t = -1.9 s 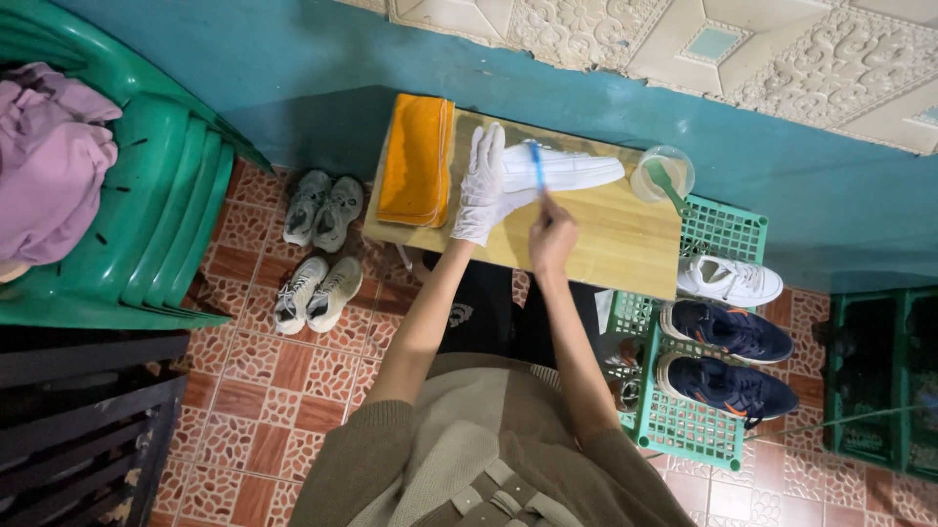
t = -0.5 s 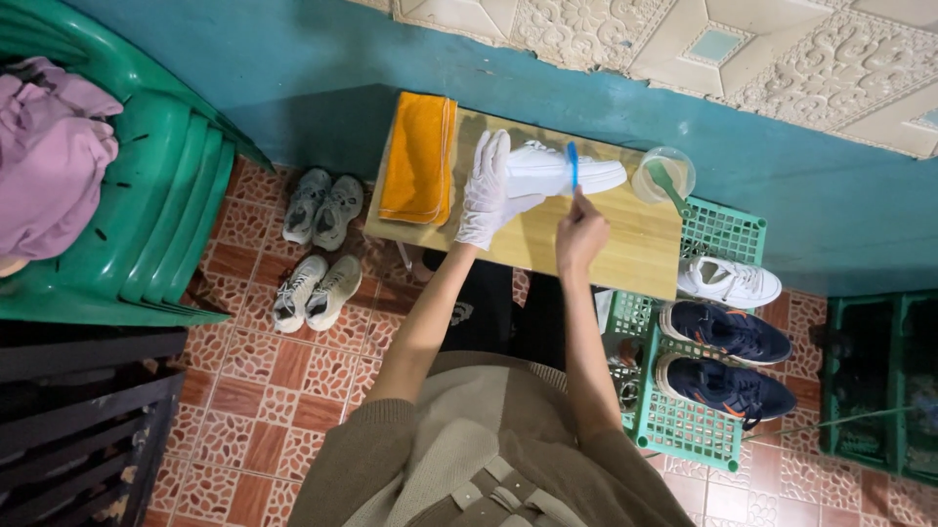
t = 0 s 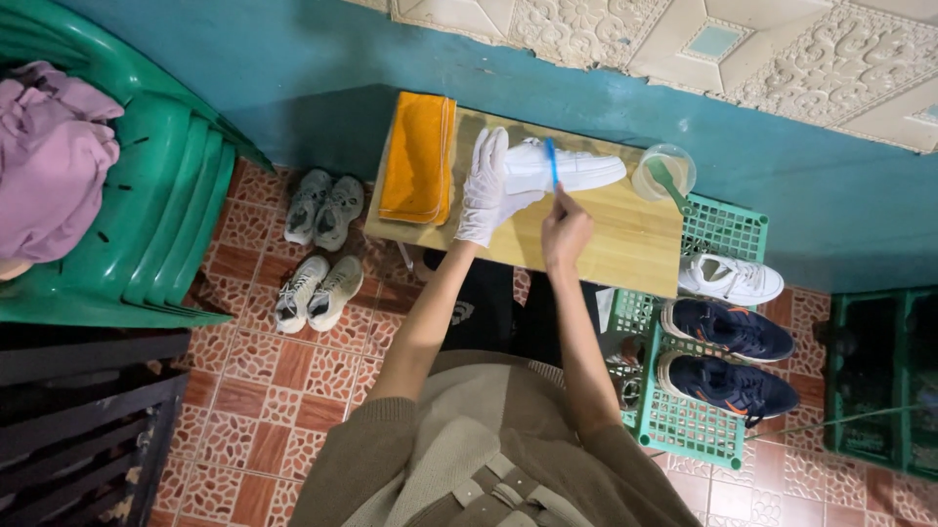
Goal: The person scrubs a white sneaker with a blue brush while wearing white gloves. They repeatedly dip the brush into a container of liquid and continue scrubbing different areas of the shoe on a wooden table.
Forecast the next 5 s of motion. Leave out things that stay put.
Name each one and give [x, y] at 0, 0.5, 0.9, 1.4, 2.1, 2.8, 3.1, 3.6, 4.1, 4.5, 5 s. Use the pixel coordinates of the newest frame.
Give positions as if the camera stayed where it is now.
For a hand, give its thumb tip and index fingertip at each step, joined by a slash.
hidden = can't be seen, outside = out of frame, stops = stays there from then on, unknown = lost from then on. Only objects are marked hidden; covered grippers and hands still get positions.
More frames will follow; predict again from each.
blue toothbrush: [554, 171] [555, 176] [549, 180] [530, 184] [546, 178] [521, 183] [519, 185] [531, 171] [520, 182] stops
right hand: [558, 200]/[552, 187] [558, 208]/[553, 193] [558, 210]/[555, 196] [554, 209]/[542, 200] [574, 195]/[562, 186] [553, 201]/[538, 192] [551, 206]/[536, 197] [561, 197]/[548, 185] [549, 209]/[537, 199] stops

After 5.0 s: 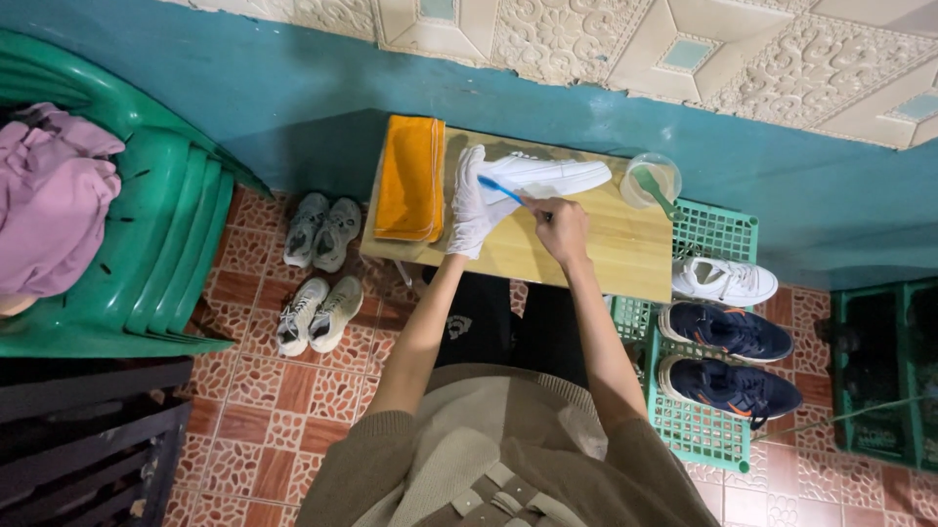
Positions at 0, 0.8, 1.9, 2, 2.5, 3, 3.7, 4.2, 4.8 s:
left hand: [523, 201]/[480, 149] [521, 195]/[484, 152] [521, 198]/[461, 148] [519, 198]/[462, 151] [517, 195]/[464, 153] [520, 195]/[466, 150] [522, 196]/[466, 152] [525, 199]/[472, 154] [531, 199]/[474, 156]
right hand: [536, 214]/[522, 204] [543, 207]/[530, 200] [544, 198]/[529, 194] [543, 191]/[526, 185] [540, 197]/[525, 194] [553, 192]/[539, 189] [546, 209]/[528, 201] [547, 197]/[530, 187] [538, 214]/[527, 206]

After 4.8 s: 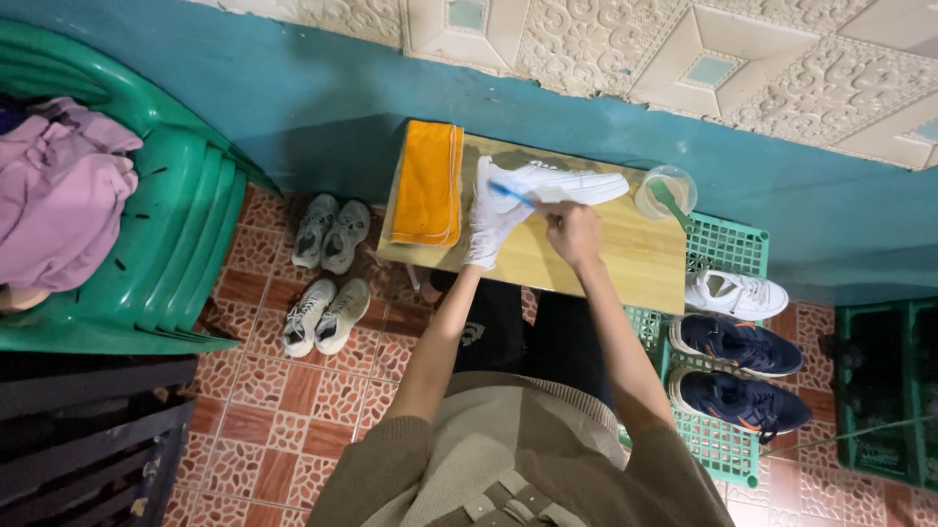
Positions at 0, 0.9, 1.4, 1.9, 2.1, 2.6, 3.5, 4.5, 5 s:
blue toothbrush: [517, 198] [554, 183] [536, 186] [548, 184] [540, 183] [552, 180] [549, 188] [538, 199] [540, 196]
left hand: [541, 202]/[485, 158] [537, 208]/[513, 158] [540, 210]/[513, 158] [543, 209]/[515, 158] [546, 210]/[517, 159] [545, 209]/[516, 157] stops
right hand: [547, 216]/[536, 209] [576, 214]/[565, 200] [555, 219]/[546, 202] [569, 214]/[558, 199] [558, 209]/[548, 197] [568, 204]/[559, 193] [562, 223]/[555, 208] [561, 227]/[552, 219] [569, 217]/[560, 211]

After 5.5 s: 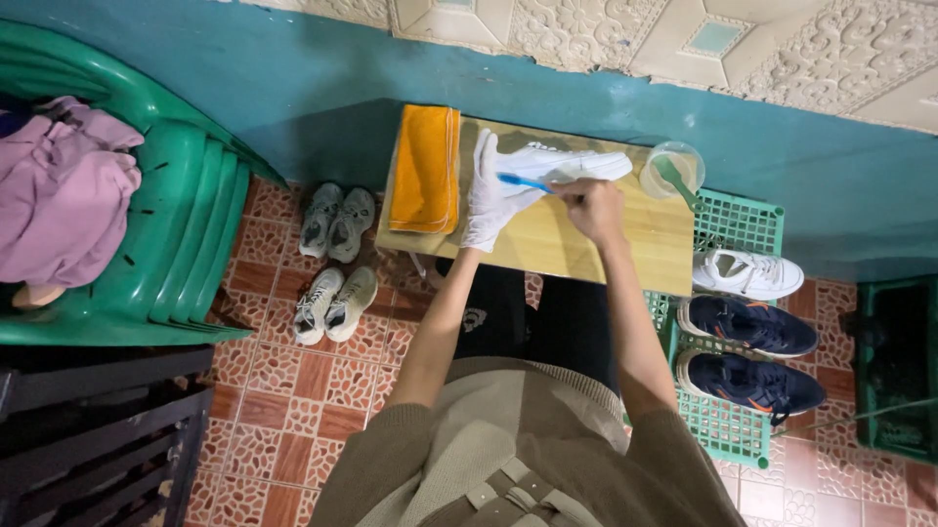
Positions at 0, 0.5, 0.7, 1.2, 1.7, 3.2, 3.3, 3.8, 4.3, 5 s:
white sneaker: [554, 165] [548, 165] [550, 165] [555, 169] [562, 174] [573, 174] [572, 173] [539, 166] [531, 168] [529, 173]
blue toothbrush: [528, 183] [536, 175] [519, 183] [556, 188] [589, 184] [642, 177] [619, 183] [640, 191] [635, 191] [627, 186]
left hand: [542, 193]/[492, 133] [533, 184]/[482, 136] [537, 185]/[482, 137] [540, 191]/[493, 140] [548, 209]/[530, 148] [569, 198]/[577, 149] [570, 196]/[575, 146] [597, 194]/[603, 138] [605, 166]/[615, 150] [600, 183]/[620, 142]
right hand: [564, 193]/[551, 189] [572, 184]/[558, 177] [554, 195]/[539, 190] [586, 213]/[575, 207] [607, 211]/[601, 197] [645, 208]/[643, 192] [624, 221]/[620, 207] [641, 221]/[643, 206] [631, 220]/[636, 207] [628, 216]/[630, 201]

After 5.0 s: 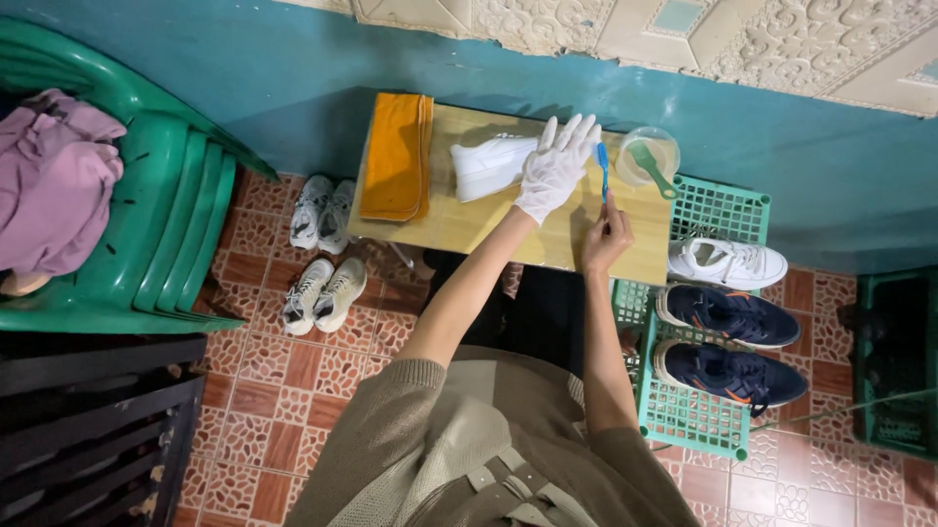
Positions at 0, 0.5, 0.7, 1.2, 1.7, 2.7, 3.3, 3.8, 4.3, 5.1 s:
white sneaker: [509, 162] [529, 153] [533, 152] [534, 148] [540, 152] [545, 160] [539, 159] [536, 164] [531, 167] [539, 158]
blue toothbrush: [605, 174] [593, 176] [598, 177] [594, 177] [598, 177] [575, 175] [541, 181] [681, 182] [685, 184] [641, 153]
left hand: [582, 172]/[599, 129] [538, 188]/[548, 130] [521, 189]/[529, 135] [526, 175]/[497, 132] [534, 179]/[510, 130] [535, 191]/[518, 138] [522, 196]/[490, 139] [513, 202]/[480, 149] [604, 185]/[591, 128] [607, 158]/[599, 117]
right hand: [608, 205]/[608, 190] [605, 206]/[601, 193] [609, 207]/[604, 194] [608, 208]/[603, 193] [612, 209]/[607, 195] [584, 213]/[577, 201] [565, 210]/[555, 199] [692, 210]/[684, 198] [694, 216]/[686, 203] [654, 188]/[653, 174]

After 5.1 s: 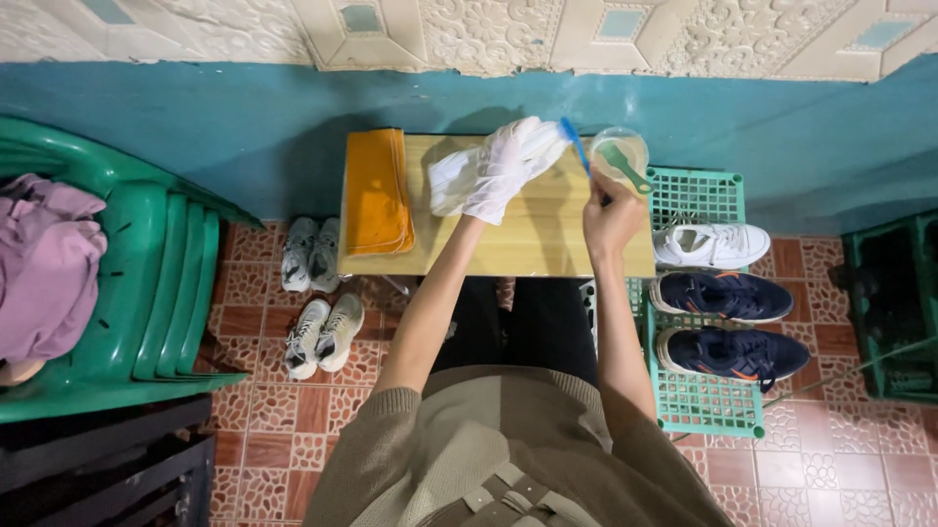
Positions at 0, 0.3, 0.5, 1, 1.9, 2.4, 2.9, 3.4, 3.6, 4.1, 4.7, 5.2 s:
white sneaker: [487, 168] [499, 150] [513, 143] [507, 143] [434, 163] [438, 160] [436, 162] [467, 166] [481, 167] [485, 160] [484, 160] [491, 164]
blue toothbrush: [579, 149] [573, 140] [564, 142] [545, 143] [447, 153] [435, 150] [419, 153] [428, 182] [478, 187] [497, 174] [516, 175] [524, 178]
left hand: [550, 158]/[536, 121] [541, 154]/[532, 105] [549, 151]/[537, 99] [510, 145]/[500, 96] [431, 166]/[397, 129] [443, 165]/[410, 127] [446, 174]/[417, 132] [450, 196]/[430, 161] [461, 205]/[443, 166] [473, 191]/[449, 151] [476, 192]/[452, 162] [480, 197]/[457, 168]
right hand: [597, 181]/[593, 168] [591, 174]/[586, 162] [578, 179]/[571, 169] [564, 180]/[556, 167] [482, 164]/[468, 160] [480, 165]/[461, 161] [468, 167]/[447, 167] [469, 192]/[453, 193] [512, 202]/[498, 198] [527, 197]/[515, 188] [535, 203]/[528, 193] [538, 212]/[533, 201]

